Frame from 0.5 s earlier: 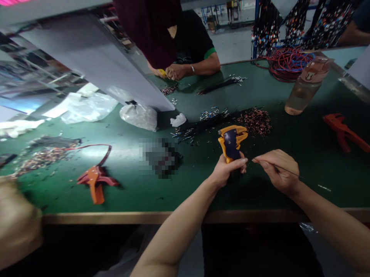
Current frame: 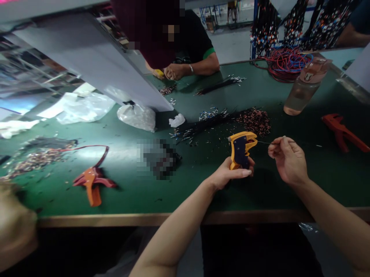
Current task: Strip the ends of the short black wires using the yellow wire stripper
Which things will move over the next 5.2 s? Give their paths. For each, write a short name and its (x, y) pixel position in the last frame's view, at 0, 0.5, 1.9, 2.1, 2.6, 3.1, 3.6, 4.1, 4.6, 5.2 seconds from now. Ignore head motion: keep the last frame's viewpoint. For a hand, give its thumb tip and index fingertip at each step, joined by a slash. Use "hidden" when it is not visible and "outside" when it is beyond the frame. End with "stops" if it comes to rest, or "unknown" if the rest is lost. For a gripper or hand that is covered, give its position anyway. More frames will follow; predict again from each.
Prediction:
yellow and navy wire stripper: (240, 152) (241, 154) (233, 149) (236, 149) (237, 151) (238, 152) (240, 152) (245, 157) (245, 158) (245, 160)
short black wire: (285, 144) (284, 144) (294, 149) (289, 165) (282, 176) (283, 176) (296, 146) (288, 143) (285, 143) (285, 145)
left hand: (252, 175)/(252, 165) (252, 177)/(253, 168) (248, 170)/(249, 158) (251, 172)/(251, 159) (253, 174)/(251, 165) (255, 169)/(245, 173) (251, 176)/(253, 164) (253, 183)/(256, 171) (253, 183)/(256, 173) (260, 178)/(250, 181)
right hand: (282, 137)/(273, 143) (278, 137)/(270, 144) (272, 144)/(265, 149) (263, 158)/(256, 159) (257, 164)/(249, 165) (255, 166)/(248, 167) (280, 140)/(270, 148) (279, 137)/(272, 145) (276, 137)/(269, 147) (275, 138)/(268, 148)

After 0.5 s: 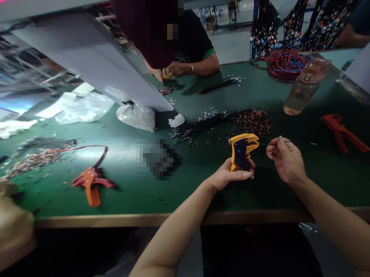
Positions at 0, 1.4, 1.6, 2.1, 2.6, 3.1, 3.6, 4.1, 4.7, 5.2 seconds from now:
yellow and navy wire stripper: (241, 154) (233, 149) (236, 150) (237, 151) (238, 152) (240, 152) (245, 157) (245, 158) (245, 160) (229, 148)
short black wire: (284, 144) (294, 149) (289, 165) (282, 176) (283, 176) (296, 146) (288, 143) (285, 144) (285, 145) (294, 152)
left hand: (252, 177)/(253, 168) (248, 170)/(249, 158) (251, 172)/(251, 159) (253, 174)/(251, 165) (255, 169)/(245, 173) (251, 176)/(253, 164) (253, 183)/(256, 171) (253, 183)/(256, 173) (260, 178)/(250, 181) (244, 169)/(249, 156)
right hand: (278, 137)/(270, 144) (272, 144)/(265, 149) (263, 158)/(256, 159) (257, 164)/(249, 165) (255, 166)/(248, 168) (280, 141)/(270, 148) (279, 137)/(272, 145) (276, 137)/(269, 147) (275, 138)/(268, 148) (269, 144)/(263, 153)

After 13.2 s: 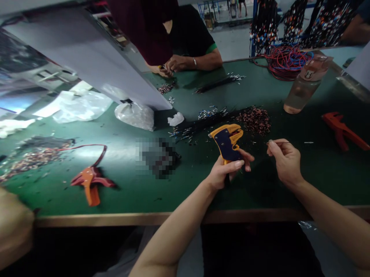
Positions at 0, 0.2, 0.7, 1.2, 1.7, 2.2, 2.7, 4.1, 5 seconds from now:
yellow and navy wire stripper: (227, 146) (232, 148) (235, 148) (237, 149) (237, 151) (236, 150) (243, 155) stops
short black wire: (283, 142) (283, 150) (287, 159) (274, 174) (272, 175) (287, 143) (285, 141) (282, 143) (291, 139)
left hand: (244, 164)/(247, 157) (246, 167)/(251, 151) (249, 167)/(253, 149) (254, 170)/(253, 158) (256, 166)/(249, 166) (247, 170)/(252, 158) (253, 181)/(258, 167) (258, 178)/(254, 175) (263, 174)/(254, 170)
right hand: (270, 142)/(269, 147) (264, 149)/(263, 153) (266, 152)/(264, 157) (253, 162)/(253, 166) (252, 163)/(252, 167) (275, 143)/(272, 147) (271, 141)/(269, 146) (268, 143)/(269, 149) (274, 137)/(272, 142)

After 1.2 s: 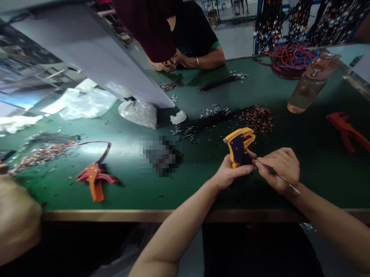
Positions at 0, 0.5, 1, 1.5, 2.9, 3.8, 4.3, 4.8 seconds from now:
yellow and navy wire stripper: (239, 148) (239, 150) (238, 149) (245, 155) (245, 156) (246, 155) (224, 149) (233, 141)
short black wire: (276, 174) (274, 175) (290, 143) (288, 141) (285, 144) (294, 139) (264, 162) (271, 156)
left hand: (256, 170)/(254, 157) (258, 166)/(251, 165) (249, 170)/(254, 158) (255, 181)/(260, 167) (260, 179)/(256, 175) (265, 174)/(256, 170) (251, 164)/(245, 149) (254, 155)/(257, 147)
right hand: (255, 162)/(254, 166) (254, 163)/(254, 167) (278, 142)/(274, 146) (274, 140)/(272, 146) (271, 143)/(271, 149) (277, 136)/(274, 142) (256, 180)/(253, 177) (257, 165)/(253, 165)

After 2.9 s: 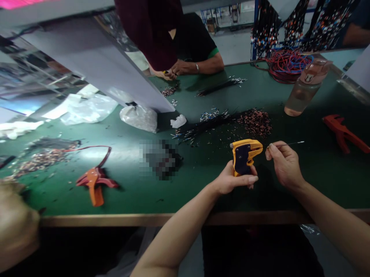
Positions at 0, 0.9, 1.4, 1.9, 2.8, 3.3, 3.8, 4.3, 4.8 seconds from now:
yellow and navy wire stripper: (243, 158) (244, 157) (223, 152) (231, 144) (239, 144) (241, 145) (243, 146) (237, 145) (231, 143)
short black wire: (282, 145) (290, 141) (262, 164) (269, 158) (283, 168) (269, 171) (268, 171) (272, 172) (269, 151)
left hand: (258, 180)/(254, 177) (263, 175)/(255, 172) (249, 165)/(243, 152) (252, 157)/(255, 150) (253, 171)/(254, 158) (255, 170)/(255, 158) (258, 169)/(255, 161) (251, 157)/(243, 166) (248, 161)/(251, 152)
right hand: (268, 145)/(269, 151) (273, 139)/(272, 144) (254, 181)/(251, 179) (255, 167)/(252, 167) (263, 155)/(258, 155) (257, 158)/(253, 158) (255, 158)/(253, 159) (256, 159)/(253, 160) (255, 152)/(253, 156)

